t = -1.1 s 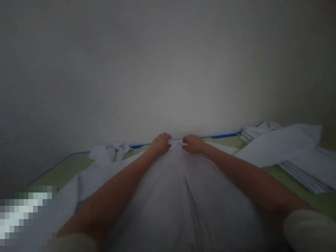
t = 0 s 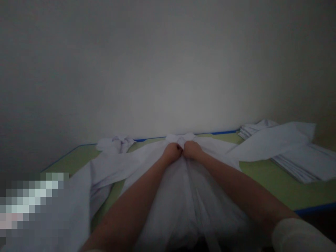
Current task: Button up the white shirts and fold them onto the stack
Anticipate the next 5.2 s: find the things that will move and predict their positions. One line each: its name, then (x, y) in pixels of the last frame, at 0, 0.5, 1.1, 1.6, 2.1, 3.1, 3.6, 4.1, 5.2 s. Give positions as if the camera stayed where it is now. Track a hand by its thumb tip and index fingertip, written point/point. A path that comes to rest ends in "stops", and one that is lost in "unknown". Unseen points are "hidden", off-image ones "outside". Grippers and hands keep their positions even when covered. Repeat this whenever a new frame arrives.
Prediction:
left hand: (181, 151)/(181, 152) (182, 151)/(183, 152) (181, 151)/(183, 153) (182, 151)/(182, 154) (181, 152)/(182, 150) (182, 156)/(185, 150) (186, 177)/(185, 180) (186, 173)/(186, 175) (186, 171)/(184, 167)
right hand: (184, 151)/(186, 150) (185, 146)/(186, 147) (184, 151)/(184, 154) (185, 152)/(184, 152) (186, 152)/(186, 153) (185, 158)/(182, 152) (192, 177)/(193, 176) (191, 170)/(194, 173) (189, 173)/(189, 174)

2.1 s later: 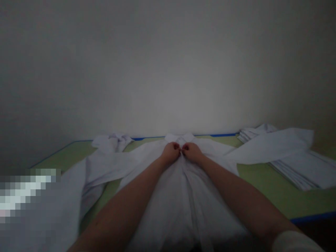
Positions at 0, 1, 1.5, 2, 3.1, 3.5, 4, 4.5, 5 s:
white long-sleeved button-up shirt: (185, 180) (185, 176) (187, 182) (187, 179) (187, 180) (186, 179) (187, 178) (185, 163) (185, 160)
left hand: (179, 151)/(180, 149) (180, 154)/(183, 149) (183, 176)/(182, 179) (183, 172)/(183, 174) (183, 170)/(182, 166) (181, 171)/(182, 167) (185, 178)/(188, 162) (187, 166)/(183, 149) (185, 176)/(182, 176)
right hand: (183, 151)/(183, 152) (183, 156)/(179, 151) (189, 176)/(191, 175) (189, 169)/(191, 172) (186, 172)/(186, 172) (188, 171)/(188, 172) (188, 174)/(185, 159) (183, 159)/(183, 148) (188, 172)/(191, 168)

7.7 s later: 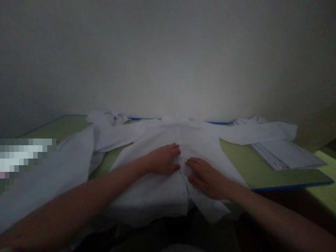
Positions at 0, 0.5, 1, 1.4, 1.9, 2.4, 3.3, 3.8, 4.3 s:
white long-sleeved button-up shirt: (180, 143) (178, 146) (180, 149) (181, 151) (181, 151) (182, 152) (180, 152) (182, 154) (185, 157)
left hand: (179, 168)/(182, 155) (185, 202)/(181, 205) (184, 197)/(184, 203) (187, 198)/(186, 198) (186, 199)/(185, 193) (189, 197)/(185, 190) (182, 204)/(184, 199) unknown
right hand: (191, 180)/(186, 166) (197, 190)/(202, 194) (198, 189)/(201, 195) (192, 195)/(190, 194) (190, 202)/(188, 199) (191, 201)/(186, 200) (191, 203)/(192, 204) (196, 217)/(184, 204) (161, 200)/(156, 175)

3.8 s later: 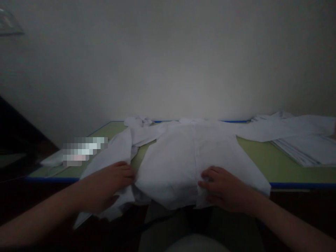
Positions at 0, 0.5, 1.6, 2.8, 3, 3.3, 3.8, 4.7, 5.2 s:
right hand: (210, 198)/(199, 186) (180, 178)/(176, 161) (200, 133)/(199, 128) (196, 133)/(196, 135) (197, 133)/(196, 132) (198, 134)/(196, 128) (197, 134)/(196, 134) (198, 135)/(197, 135) (196, 137)/(196, 138)

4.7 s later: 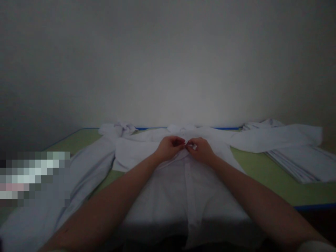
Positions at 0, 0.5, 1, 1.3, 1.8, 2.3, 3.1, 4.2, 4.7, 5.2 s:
white long-sleeved button-up shirt: (188, 164) (188, 164) (188, 165) (187, 165) (186, 166) (185, 167) (185, 168) (184, 169) (184, 163) (182, 167)
left hand: (186, 147)/(185, 143) (183, 149)/(184, 146) (183, 150)/(184, 147) (183, 152)/(184, 149) (182, 151)/(183, 146) (181, 150)/(178, 144) (182, 151)/(181, 147) (190, 170)/(195, 165) (197, 158)/(201, 150) (200, 177)/(203, 160)
right hand: (188, 147)/(187, 146) (186, 150)/(186, 150) (186, 152)/(185, 151) (187, 152)/(188, 151) (186, 153)/(183, 146) (185, 153)/(183, 152) (185, 149)/(184, 146) (267, 120)/(267, 121) unknown

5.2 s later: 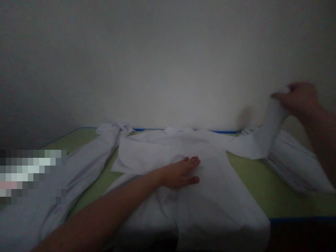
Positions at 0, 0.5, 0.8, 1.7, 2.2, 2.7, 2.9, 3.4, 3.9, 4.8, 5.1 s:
white long-sleeved button-up shirt: (180, 167) (180, 171) (177, 171) (174, 177) (172, 180) (170, 184) (169, 186) (166, 189) (162, 194) (156, 203) (154, 208)
left hand: (196, 179)/(202, 162) (176, 155)/(175, 142) (174, 154)/(174, 150) (168, 174)/(168, 170) (169, 162)/(160, 167) (168, 166)/(161, 170) (167, 167)/(162, 170) (165, 170)/(162, 174) (162, 176)/(159, 180) (158, 184)/(154, 186) (155, 188)/(155, 188)
right hand: (272, 95)/(282, 93) (174, 142)/(173, 145) (181, 157)/(181, 150) (178, 171)/(175, 169) (177, 156)/(177, 156) (170, 167)/(171, 170) (168, 169)/(172, 173) (169, 174)/(170, 176) (164, 179)/(169, 182) (161, 185)/(164, 189) (158, 189)/(161, 191)

